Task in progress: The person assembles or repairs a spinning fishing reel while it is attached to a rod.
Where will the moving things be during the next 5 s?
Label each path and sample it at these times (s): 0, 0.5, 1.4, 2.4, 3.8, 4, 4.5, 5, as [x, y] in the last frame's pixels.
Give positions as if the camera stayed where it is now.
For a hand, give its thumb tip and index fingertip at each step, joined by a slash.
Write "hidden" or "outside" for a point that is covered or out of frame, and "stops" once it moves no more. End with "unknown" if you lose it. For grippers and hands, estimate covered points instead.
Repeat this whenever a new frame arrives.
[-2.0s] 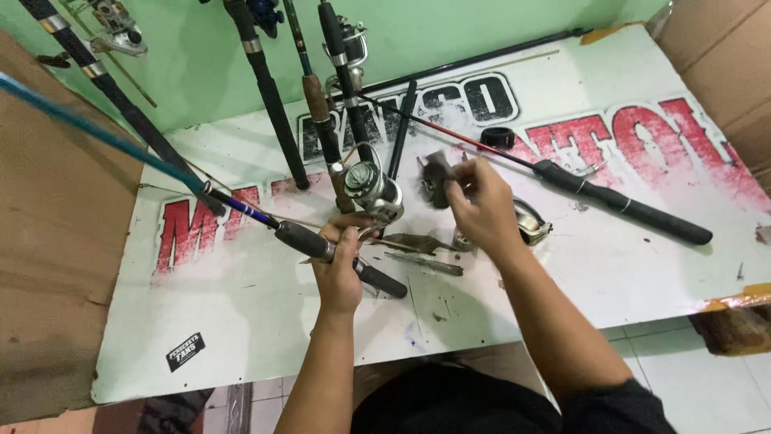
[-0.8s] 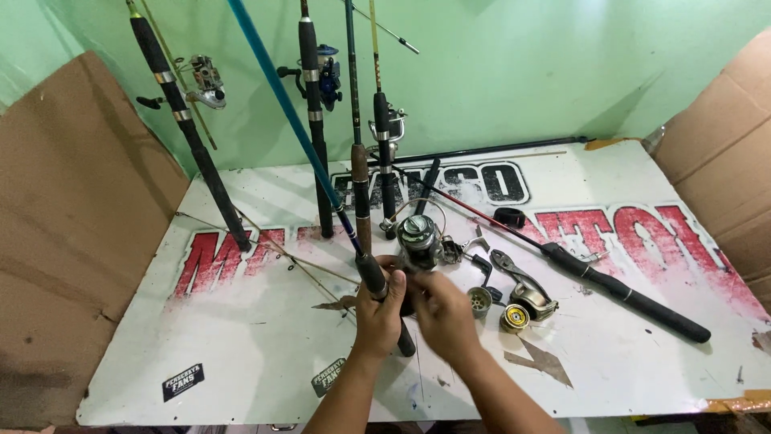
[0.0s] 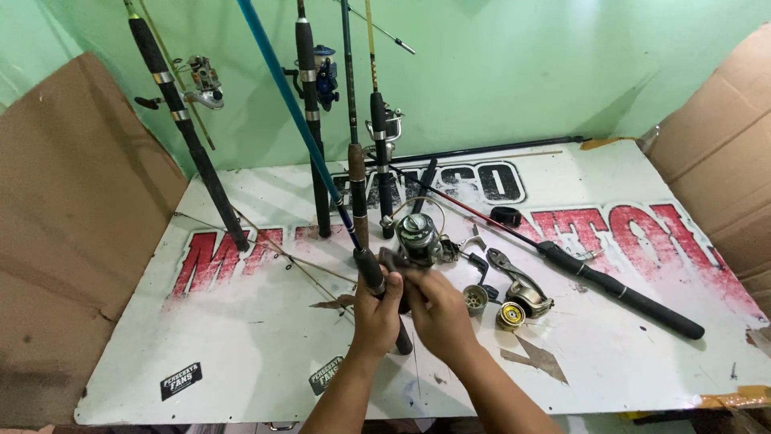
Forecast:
dark grey cloth: [396, 262] [399, 266] [398, 260] [407, 271] [398, 262] [396, 262] [398, 266] [404, 276]
right hand: [404, 291]/[398, 280] [407, 292]/[401, 276] [410, 288]/[411, 272] [402, 292]/[406, 285] [409, 290]/[414, 281] [406, 292]/[410, 284] [411, 291]/[414, 281] [418, 288]/[426, 282]

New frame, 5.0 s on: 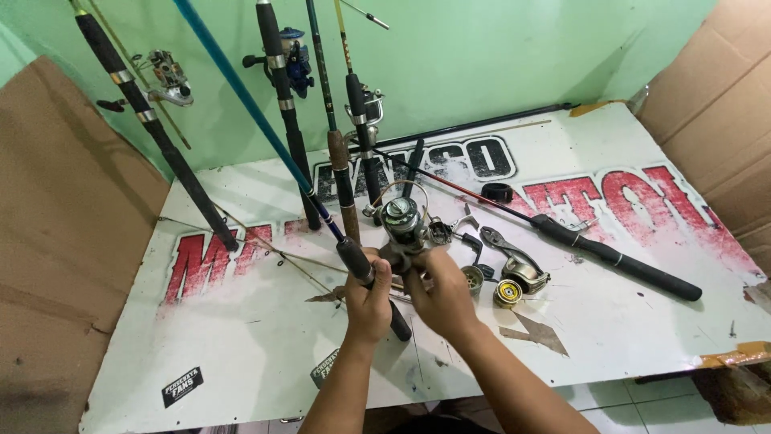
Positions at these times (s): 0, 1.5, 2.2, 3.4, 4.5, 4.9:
dark grey cloth: [395, 259] [415, 252] [415, 254] [425, 248] [427, 252] [426, 245]
right hand: [410, 271]/[417, 264] [429, 251]/[433, 240] [423, 253]/[430, 247] [424, 256]/[426, 253] [430, 251]/[435, 246] [427, 255]/[434, 253]

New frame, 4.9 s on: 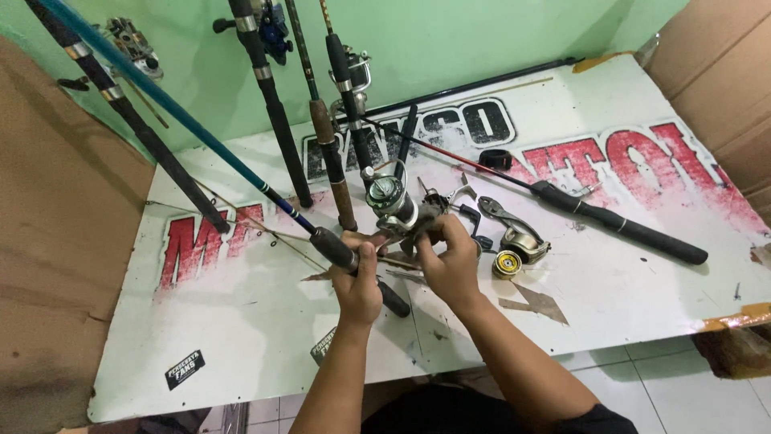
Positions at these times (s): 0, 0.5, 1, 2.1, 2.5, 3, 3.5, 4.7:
dark grey cloth: [420, 225] [421, 224] [400, 235] [386, 241] [387, 238] [424, 229] stops
right hand: [422, 235]/[429, 233] [406, 247]/[412, 242] [397, 250]/[400, 242] [385, 262]/[383, 255] [391, 255]/[392, 249] [422, 237]/[427, 227] [426, 234]/[431, 231] [423, 240]/[427, 237]

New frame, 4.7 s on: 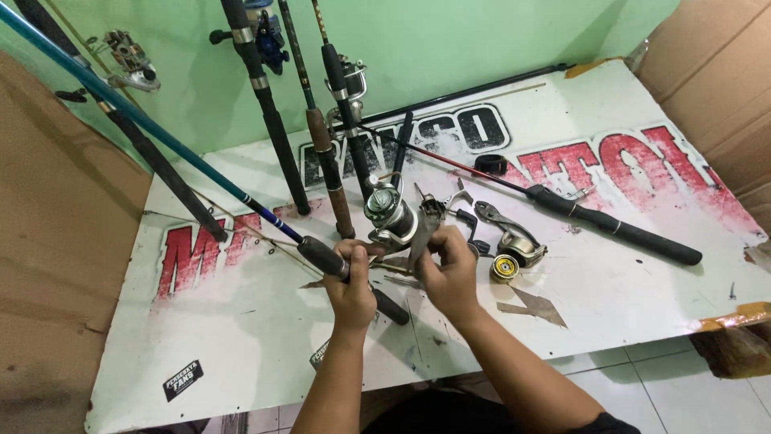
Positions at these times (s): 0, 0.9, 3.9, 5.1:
blue fishing rod with black grip: [320, 254] [333, 254] [334, 241] [329, 256]
silver spinning reel: [390, 216] [395, 212] [406, 211] [396, 217]
dark grey cloth: [422, 239] [383, 258] [401, 261] [399, 271]
left hand: [358, 250]/[366, 257] [371, 252]/[372, 258] [384, 248]/[370, 260] [366, 260]/[370, 262]
right hand: [419, 243]/[423, 240] [392, 270]/[392, 259] [326, 423]/[333, 416] [411, 266]/[415, 258]

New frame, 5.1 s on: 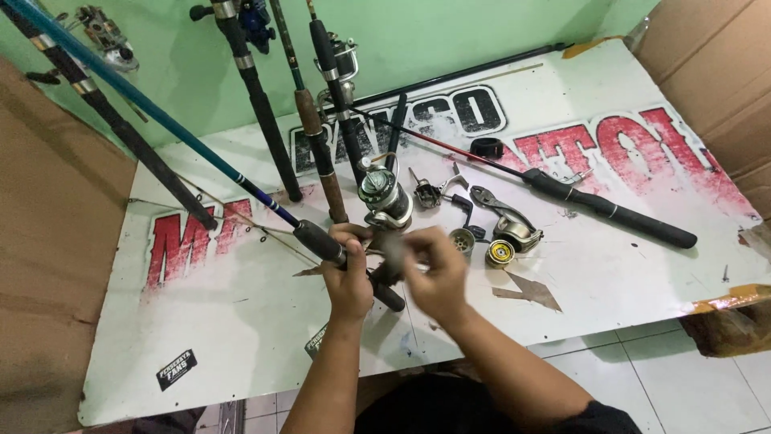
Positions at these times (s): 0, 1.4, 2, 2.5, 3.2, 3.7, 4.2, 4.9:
blue fishing rod with black grip: [317, 240] [306, 225] [309, 226] [310, 228] [315, 228] stops
silver spinning reel: [385, 199] [370, 188] [398, 204] [405, 207] [397, 200] [397, 204] stops
left hand: [355, 243]/[359, 246] [333, 238]/[346, 239] [323, 219]/[334, 235] [325, 210]/[334, 226] [335, 212]/[340, 232] stops
right hand: [401, 249]/[405, 242] [369, 283]/[365, 263] [359, 281]/[354, 265] [366, 286]/[361, 266] [367, 288]/[363, 275] [366, 289]/[373, 272] stops

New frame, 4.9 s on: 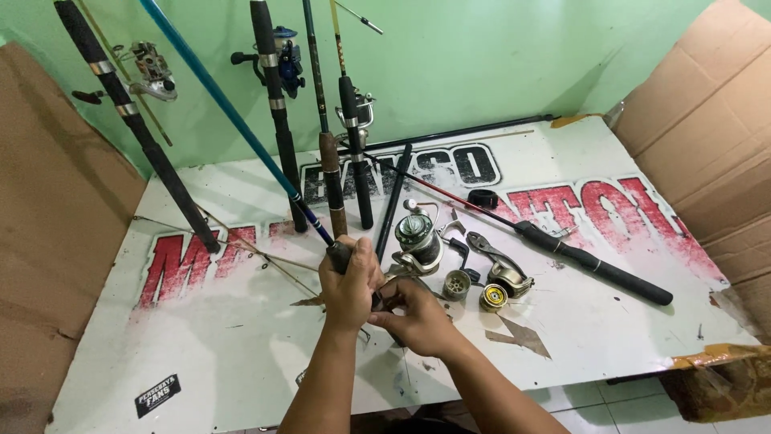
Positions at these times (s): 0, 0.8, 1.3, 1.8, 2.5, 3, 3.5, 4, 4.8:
blue fishing rod with black grip: [340, 256] [333, 256] [341, 257] [341, 254] [338, 254] [353, 246] [362, 236] [364, 226] [375, 207]
silver spinning reel: [418, 242] [418, 245] [424, 247] [424, 243] [422, 240] [434, 248] [441, 246] [442, 244] [451, 237]
left hand: [361, 242]/[364, 260] [356, 242]/[356, 263] [368, 245]/[365, 265] [367, 241]/[364, 263] [363, 239]/[360, 261] [369, 259]/[375, 252] [382, 283]/[389, 264] [366, 275]/[389, 268] [382, 284]/[388, 274]
right hand: [372, 319]/[379, 301] [370, 320]/[381, 305] [369, 323]/[382, 307] [381, 318]/[382, 303] [398, 321]/[395, 285] [415, 277]/[428, 244] [419, 270]/[440, 241] [418, 268]/[439, 245] [425, 258]/[446, 234]

